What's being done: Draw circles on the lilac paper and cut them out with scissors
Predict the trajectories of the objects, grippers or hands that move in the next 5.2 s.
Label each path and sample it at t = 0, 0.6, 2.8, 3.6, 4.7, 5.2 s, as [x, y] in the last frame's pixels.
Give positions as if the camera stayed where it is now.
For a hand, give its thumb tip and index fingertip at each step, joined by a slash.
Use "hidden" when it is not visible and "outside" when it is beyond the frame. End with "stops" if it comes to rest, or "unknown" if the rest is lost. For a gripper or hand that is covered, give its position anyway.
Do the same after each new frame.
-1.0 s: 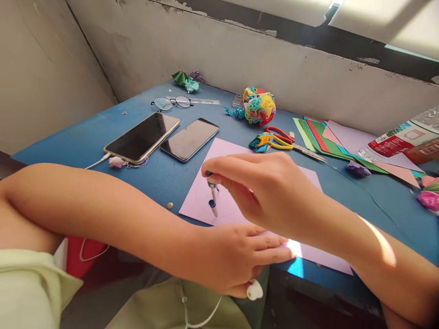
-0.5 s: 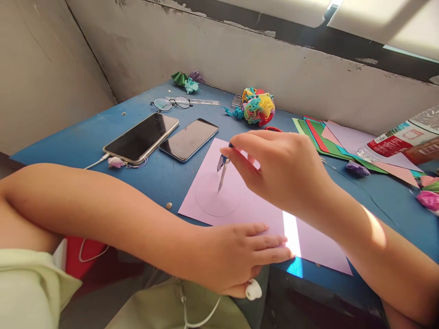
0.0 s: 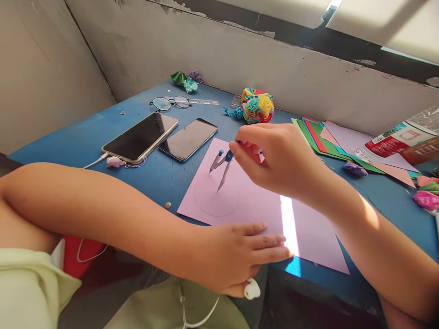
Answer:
silver and blue drawing compass: [222, 166] [241, 180] [238, 181] [235, 177] [284, 160] [298, 180]
right hand: [235, 146]/[251, 160] [242, 160]/[288, 180] [254, 168]/[261, 176] [251, 166]/[250, 175] [295, 155]/[291, 150] [297, 159]/[294, 158]

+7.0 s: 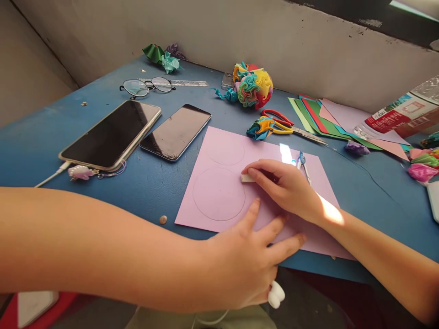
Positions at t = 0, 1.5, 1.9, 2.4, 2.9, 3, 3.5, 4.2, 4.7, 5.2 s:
silver and blue drawing compass: [303, 164] [303, 164] [303, 164] [303, 164] [303, 164] [303, 164] [308, 172] [311, 162] [275, 103] [314, 104]
small white eraser: [246, 178] [247, 184] [246, 186] [248, 188] [291, 139] [313, 139] hidden hidden hidden hidden
left hand: [278, 283]/[276, 267] [278, 280]/[278, 267] [277, 283]/[277, 265] [275, 283]/[276, 268] [275, 285]/[273, 264] [276, 285]/[272, 264] [275, 286]/[267, 260] [273, 285]/[267, 260] [272, 288]/[266, 262] [269, 281]/[263, 260]
right hand: [251, 172]/[243, 176] [253, 176]/[247, 180] [251, 181]/[245, 185] [251, 182]/[245, 186] [295, 137]/[289, 139] [313, 136]/[308, 142] [295, 151]/[301, 157] [305, 139]/[303, 147] [291, 81]/[293, 101] [319, 76]/[321, 93]

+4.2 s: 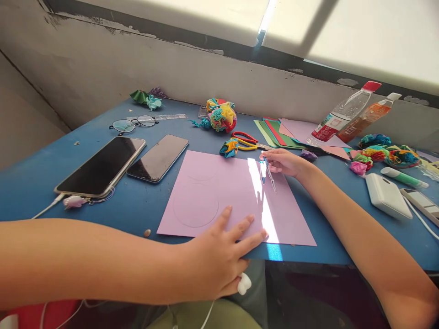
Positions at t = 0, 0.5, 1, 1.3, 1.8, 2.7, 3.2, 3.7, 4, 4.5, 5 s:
silver and blue drawing compass: [266, 172] [230, 132] [258, 134] [271, 129] [254, 148] [253, 149] [260, 151] [254, 153] [249, 151] [245, 162] [248, 155]
right hand: [261, 155]/[266, 160] [244, 117]/[249, 128] [258, 114]/[264, 124] [265, 106]/[270, 116] [246, 128]/[253, 136] [242, 134]/[250, 138] [248, 133]/[262, 136] [244, 133]/[254, 139] [241, 135]/[248, 139] [241, 145]/[238, 149] [243, 139]/[243, 143]

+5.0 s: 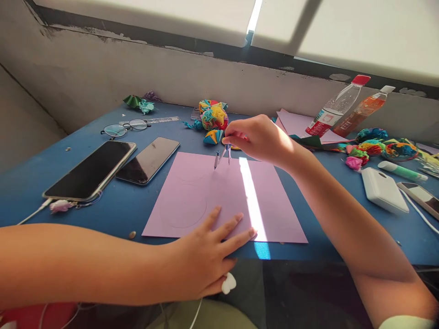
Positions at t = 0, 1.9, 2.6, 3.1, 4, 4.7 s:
silver and blue drawing compass: [224, 154] [226, 150] [236, 161] [220, 165] [234, 154] [233, 155]
right hand: [226, 138]/[228, 142] [230, 132]/[234, 137] [235, 139]/[260, 145] [222, 145]/[246, 153] [242, 138]/[260, 141] [241, 138]/[259, 142]

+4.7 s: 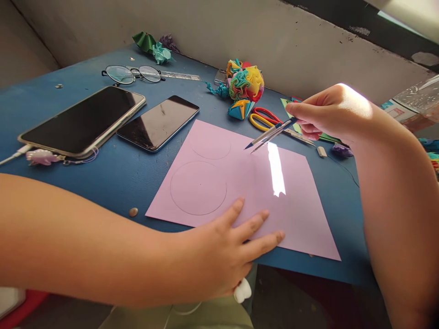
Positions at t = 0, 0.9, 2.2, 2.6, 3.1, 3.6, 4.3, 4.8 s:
silver and blue drawing compass: [270, 134] [270, 133] [270, 134] [270, 135] [270, 135] [268, 139] [257, 128] [253, 136]
right hand: [288, 113]/[317, 122] [288, 112]/[319, 123] [289, 111]/[320, 124] [289, 112]/[321, 123] [289, 112]/[322, 122] [275, 103]/[290, 123] [280, 103]/[273, 111] [273, 107]/[262, 117]

